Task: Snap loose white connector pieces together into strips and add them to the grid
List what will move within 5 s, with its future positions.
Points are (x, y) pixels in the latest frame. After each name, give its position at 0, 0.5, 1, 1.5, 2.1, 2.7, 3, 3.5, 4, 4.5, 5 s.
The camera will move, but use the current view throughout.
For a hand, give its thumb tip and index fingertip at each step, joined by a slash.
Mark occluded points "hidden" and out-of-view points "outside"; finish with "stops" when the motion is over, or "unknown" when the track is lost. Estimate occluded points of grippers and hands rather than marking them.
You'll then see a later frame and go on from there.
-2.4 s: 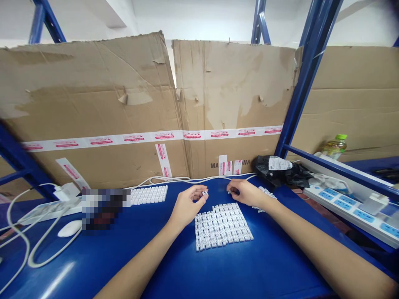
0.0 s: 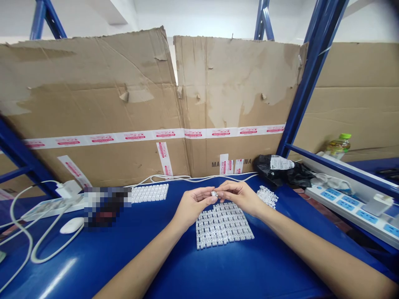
white connector housing: (214, 194) (213, 193) (215, 195) (211, 191) (216, 198) (201, 188) (184, 185) (188, 193) stops
white connector housing: hidden hidden hidden hidden hidden hidden hidden hidden hidden (214, 207) (207, 201)
white connector housing: hidden hidden hidden hidden hidden hidden hidden hidden hidden (218, 206) (210, 200)
left hand: (218, 199)/(216, 188) (217, 197)/(215, 188) (219, 202)/(216, 190) (215, 197)/(213, 185) (219, 204)/(220, 192) (204, 187)/(202, 184) (189, 184)/(188, 183) (196, 197)/(196, 188) (194, 193)/(196, 191) (208, 204)/(221, 194) (204, 204)/(214, 195)
right hand: (219, 195)/(215, 194) (220, 195)/(216, 194) (218, 196)/(218, 192) (222, 193)/(216, 192) (222, 199)/(217, 199) (222, 189)/(221, 193) (222, 189)/(222, 192) (217, 193)/(215, 191) (199, 195)/(196, 193) (229, 179)/(224, 177) (252, 190)/(246, 188)

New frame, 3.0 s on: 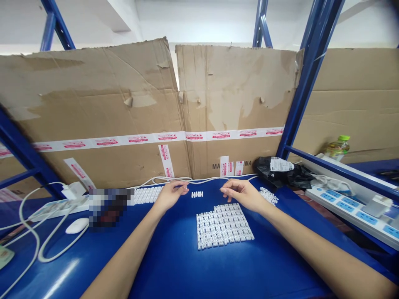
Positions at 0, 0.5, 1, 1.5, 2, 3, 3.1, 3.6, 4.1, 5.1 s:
white connector housing: (186, 187) (189, 194) stops
white connector housing: hidden hidden hidden (215, 208) (208, 203) (200, 192) (202, 191) (213, 195) (218, 199) (219, 201)
white connector housing: hidden hidden hidden (219, 207) (211, 201) stops
tiny white connector insert: hidden hidden hidden hidden hidden hidden (239, 193) (227, 193) (221, 197) (222, 198)
left hand: (190, 186)/(189, 184) (197, 198)/(197, 190) (195, 195)/(197, 193) (208, 205)/(221, 195) (205, 205)/(215, 197) (204, 193)/(205, 188) (205, 193)/(205, 188) (217, 199)/(215, 192) (222, 204)/(218, 190) (223, 205)/(217, 191)
right hand: (223, 190)/(222, 194) (218, 195)/(215, 193) (200, 196)/(197, 195) (229, 180)/(225, 179) (252, 191)/(246, 189) (249, 195)/(241, 198) (247, 195)/(238, 197) (228, 193)/(225, 193) (223, 200)/(221, 199) (226, 201)/(221, 200)

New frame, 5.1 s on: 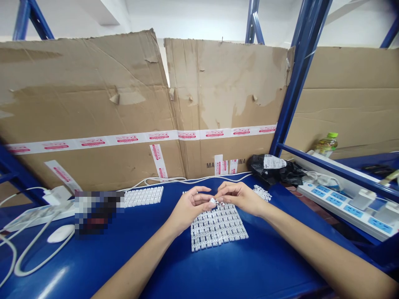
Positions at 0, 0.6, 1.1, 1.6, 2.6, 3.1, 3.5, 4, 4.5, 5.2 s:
white connector housing: (213, 201) (212, 198) (211, 197) (212, 199) (188, 184) (179, 190) (181, 193) hidden hidden hidden
white connector housing: (202, 201) (202, 201) (202, 201) (202, 201) (202, 201) (202, 201) (202, 201) (202, 201) (199, 195) (199, 192)
left hand: (216, 205)/(210, 191) (214, 201)/(212, 194) (216, 202)/(212, 195) (217, 204)/(212, 197) (193, 184)/(191, 181) (182, 193)/(183, 187) (181, 197)/(184, 188) (202, 203)/(206, 201) (200, 197)/(203, 192) (202, 195)/(201, 188)
right hand: (219, 201)/(215, 200) (219, 199)/(218, 196) (216, 197)/(217, 195) (217, 198)/(214, 196) (225, 187)/(222, 186) (227, 190)/(223, 190) (228, 189)/(225, 191) (239, 191)/(236, 191) (258, 196)/(250, 190) (248, 188)/(246, 191)

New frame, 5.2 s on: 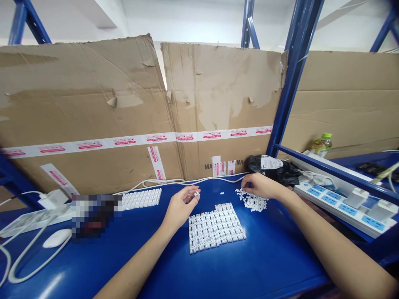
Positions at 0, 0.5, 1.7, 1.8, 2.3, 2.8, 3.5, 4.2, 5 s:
white connector housing: (197, 194) (199, 196) (208, 200) (208, 200) (209, 202) (205, 196) (208, 201) (207, 202) (193, 194)
tiny white connector insert: (222, 193) (220, 193) (211, 198) (211, 197) (210, 199) (210, 198) (209, 199) (208, 201) hidden
left hand: (200, 196)/(199, 189) (203, 198)/(203, 194) (213, 206)/(213, 197) (214, 207)/(214, 197) (215, 207)/(215, 197) (209, 200)/(209, 192) (215, 205)/(214, 195) (215, 208)/(215, 197) (197, 191)/(195, 189)
right hand: (246, 189)/(243, 192) (222, 194)/(216, 190) (214, 201)/(214, 199) (214, 201)/(214, 199) (212, 203)/(213, 200) (212, 201)/(214, 197) (213, 201)/(213, 199) (214, 204)/(213, 200) (215, 196)/(215, 192)

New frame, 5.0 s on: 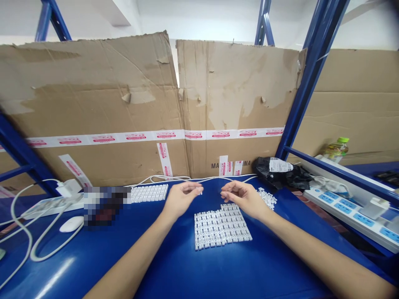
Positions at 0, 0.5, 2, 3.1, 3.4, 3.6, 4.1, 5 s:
white connector housing: (201, 191) (180, 192) stops
white connector housing: hidden hidden hidden (208, 195) (213, 197) (213, 196) (216, 199) (212, 195)
tiny white connector insert: hidden hidden hidden (234, 184) (223, 196) (220, 198) (220, 197) (220, 194)
left hand: (204, 189)/(202, 187) (182, 195)/(183, 188) (216, 211)/(229, 196) (209, 196)/(212, 185) (216, 200)/(217, 191) (216, 200)/(215, 192) (219, 202)/(218, 187) (216, 199)/(215, 192)
right hand: (223, 195)/(222, 191) (225, 192)/(225, 193) (250, 188)/(242, 189) (237, 187)/(233, 185) (228, 198)/(225, 193) (225, 196)/(222, 194) (223, 198)/(221, 196) (225, 193)/(221, 189)

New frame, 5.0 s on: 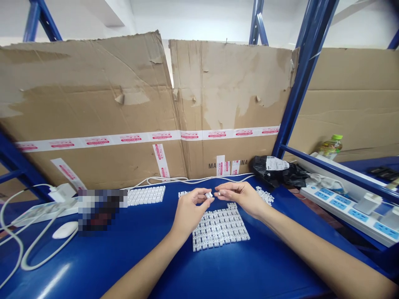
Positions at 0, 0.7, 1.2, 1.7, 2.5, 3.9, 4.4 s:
white connector housing: (209, 195) (214, 201) (215, 201) (201, 192) (174, 194) stops
left hand: (213, 199)/(211, 193) (216, 205)/(215, 186) (217, 205)/(215, 186) (202, 195)/(206, 187) (171, 198)/(178, 191) (204, 201)/(208, 194) (208, 200)/(208, 190)
right hand: (221, 193)/(218, 190) (219, 200)/(218, 198) (216, 201)/(217, 193) (217, 197)/(213, 190) (221, 193)/(219, 193) (243, 195)/(238, 199) (232, 192)/(228, 194)

